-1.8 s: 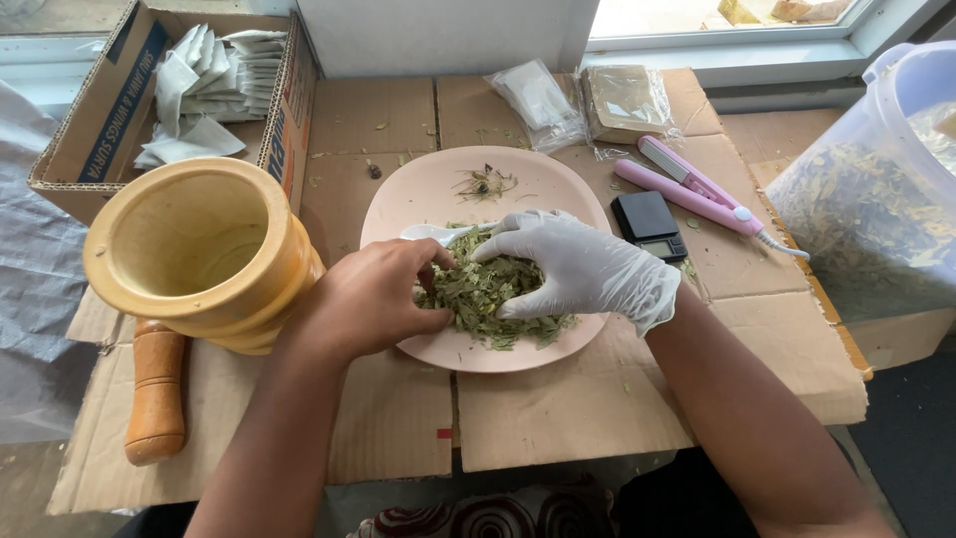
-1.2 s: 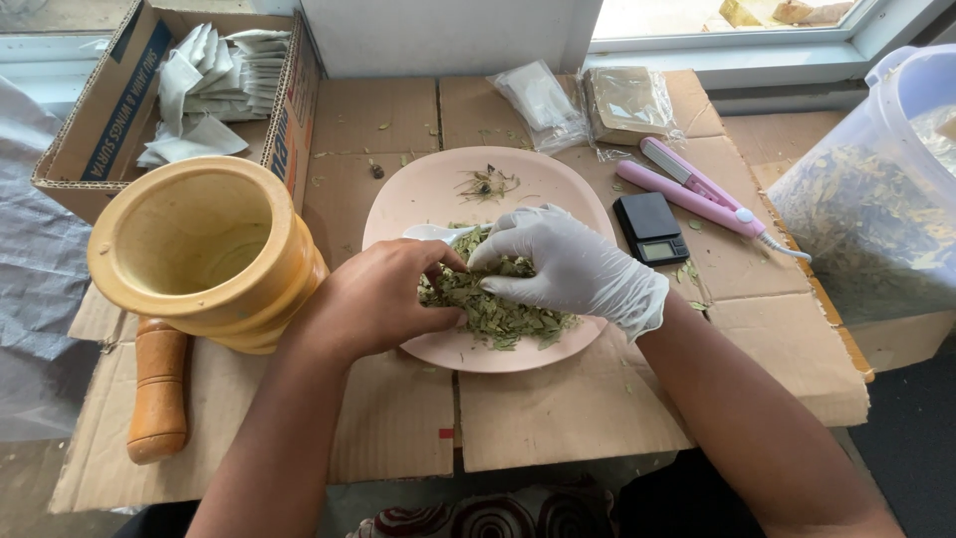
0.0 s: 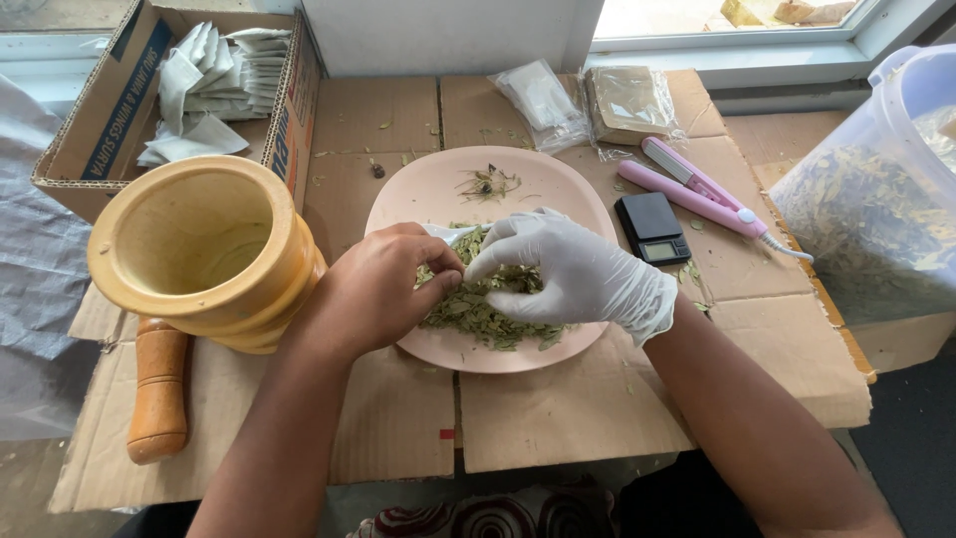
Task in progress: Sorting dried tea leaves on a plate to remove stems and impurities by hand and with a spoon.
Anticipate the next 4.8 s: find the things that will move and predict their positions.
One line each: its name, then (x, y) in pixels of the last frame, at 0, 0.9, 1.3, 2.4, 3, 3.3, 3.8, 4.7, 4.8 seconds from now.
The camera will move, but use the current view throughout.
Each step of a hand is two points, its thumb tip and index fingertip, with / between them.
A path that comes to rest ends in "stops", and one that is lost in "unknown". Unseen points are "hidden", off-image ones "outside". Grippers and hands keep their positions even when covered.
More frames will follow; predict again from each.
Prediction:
left hand: (452, 275)/(455, 276) (450, 279)/(464, 247) (455, 280)/(470, 230) (459, 271)/(465, 235) (472, 259)/(479, 237) (495, 228)/(506, 221) (476, 249)/(478, 240) (491, 256)/(485, 255) (488, 260)/(483, 253)
right hand: (483, 302)/(466, 288) (494, 274)/(497, 268) (485, 268)/(487, 260) (510, 180)/(513, 174) (526, 212)/(516, 208) (548, 234)/(535, 222) (518, 269)/(502, 258) (506, 252)/(503, 247) (507, 248)/(505, 245)

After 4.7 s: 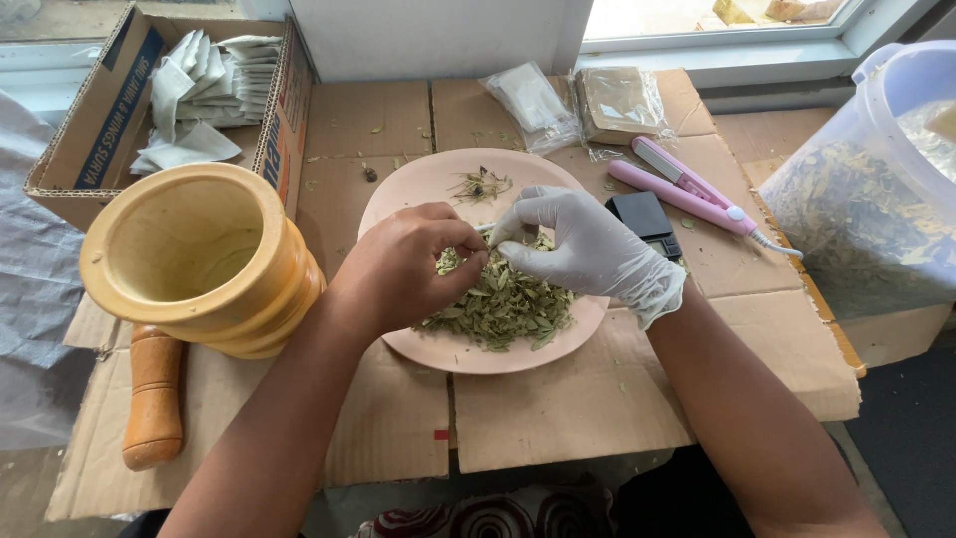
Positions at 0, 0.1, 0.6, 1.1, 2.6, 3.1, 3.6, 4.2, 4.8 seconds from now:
thin dried tea stem: hidden hidden (480, 240) (480, 236) (497, 219) (490, 234) (494, 192) (491, 188) hidden
left hand: (483, 257)/(477, 256) (479, 261)/(475, 255) (475, 245)/(469, 251) (478, 246)/(471, 251) (493, 267)/(484, 258) (477, 241)/(474, 240) (451, 257)/(459, 249) (458, 269)/(461, 263) (470, 219)/(470, 210)
right hand: (497, 253)/(494, 249) (498, 249)/(496, 247) (507, 264)/(502, 258) (492, 245)/(487, 239) (502, 220)/(488, 207) (499, 241)/(491, 237) (498, 200)/(494, 193) (499, 197)/(496, 183) (493, 230)/(480, 225)

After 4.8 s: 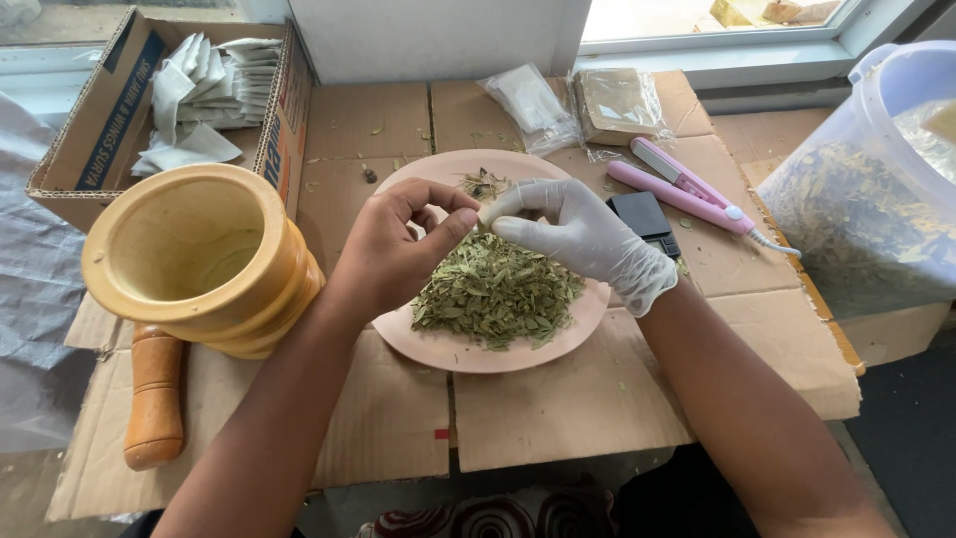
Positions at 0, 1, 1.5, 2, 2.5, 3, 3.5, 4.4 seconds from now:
thin dried tea stem: (481, 218) (474, 202) (487, 176) hidden hidden hidden hidden hidden
left hand: (470, 219)/(470, 210) (457, 208)/(457, 194) (440, 258)/(472, 226) (449, 264)/(488, 211) (459, 260)/(468, 188) (462, 263)/(467, 184) (468, 273)/(468, 256) (465, 245)/(457, 251)
right hand: (492, 229)/(480, 224) (484, 217)/(475, 205) (499, 188)/(492, 171) (501, 201)/(489, 184) (474, 255)/(472, 247) (472, 254)/(472, 245) (500, 225)/(499, 215) (498, 226)/(498, 217)

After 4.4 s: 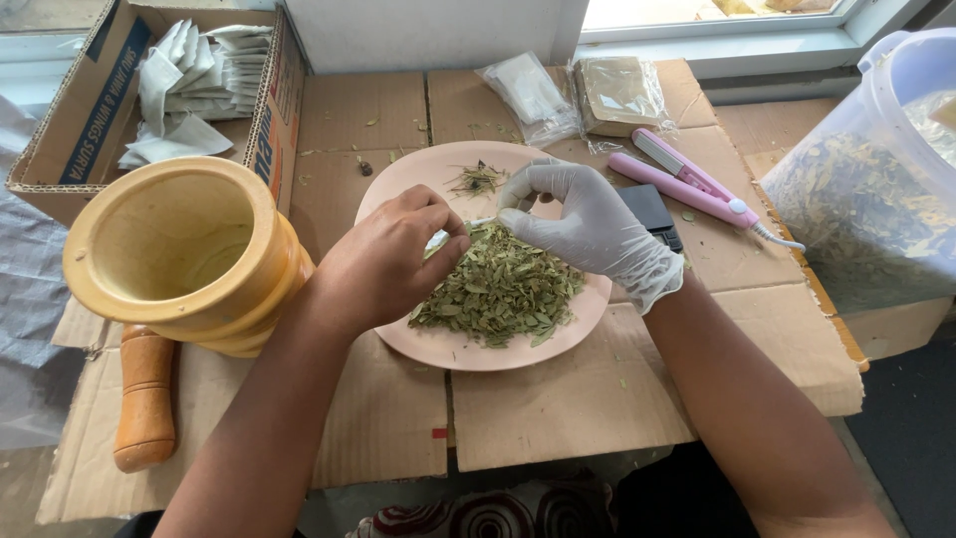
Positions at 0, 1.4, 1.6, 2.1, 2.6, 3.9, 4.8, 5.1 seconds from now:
left hand: (462, 240)/(454, 246) (443, 221)/(433, 230) (453, 248)/(447, 250) (459, 263)/(457, 249) (455, 261)/(452, 251) (450, 257)/(453, 242) (450, 258)/(457, 245) (458, 253)/(464, 234)
right hand: (496, 221)/(495, 212) (481, 228)/(483, 212) (483, 200)/(487, 188) (489, 179)/(483, 164) (499, 234)/(493, 226) (495, 158)/(489, 138) (499, 236)/(501, 231) (494, 251)/(494, 248)

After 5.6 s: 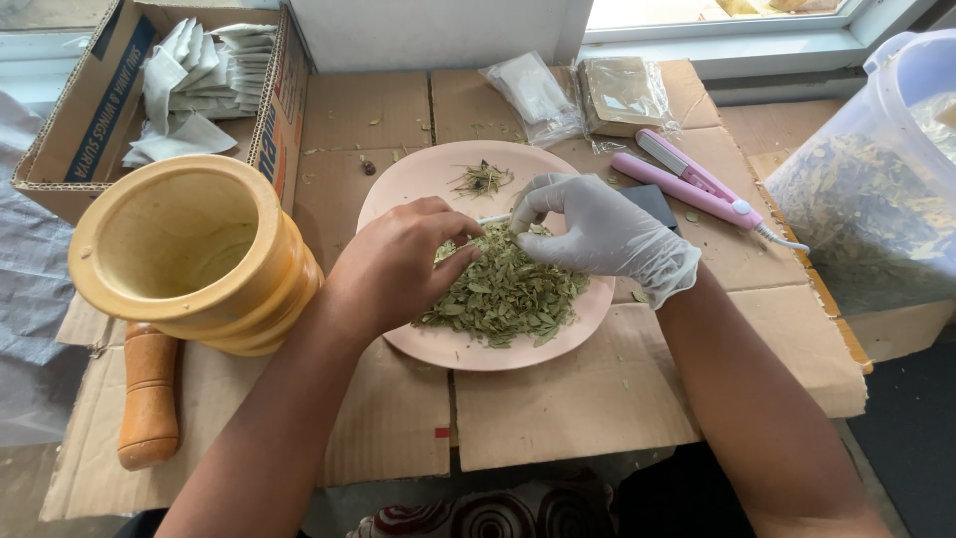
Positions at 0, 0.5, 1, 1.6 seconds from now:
left hand: (471, 250)/(477, 237) (484, 250)/(483, 244) (460, 335)/(463, 245) (472, 309)/(466, 277)
right hand: (511, 245)/(511, 240) (494, 251)/(496, 248) (533, 288)/(507, 227) (528, 294)/(481, 251)

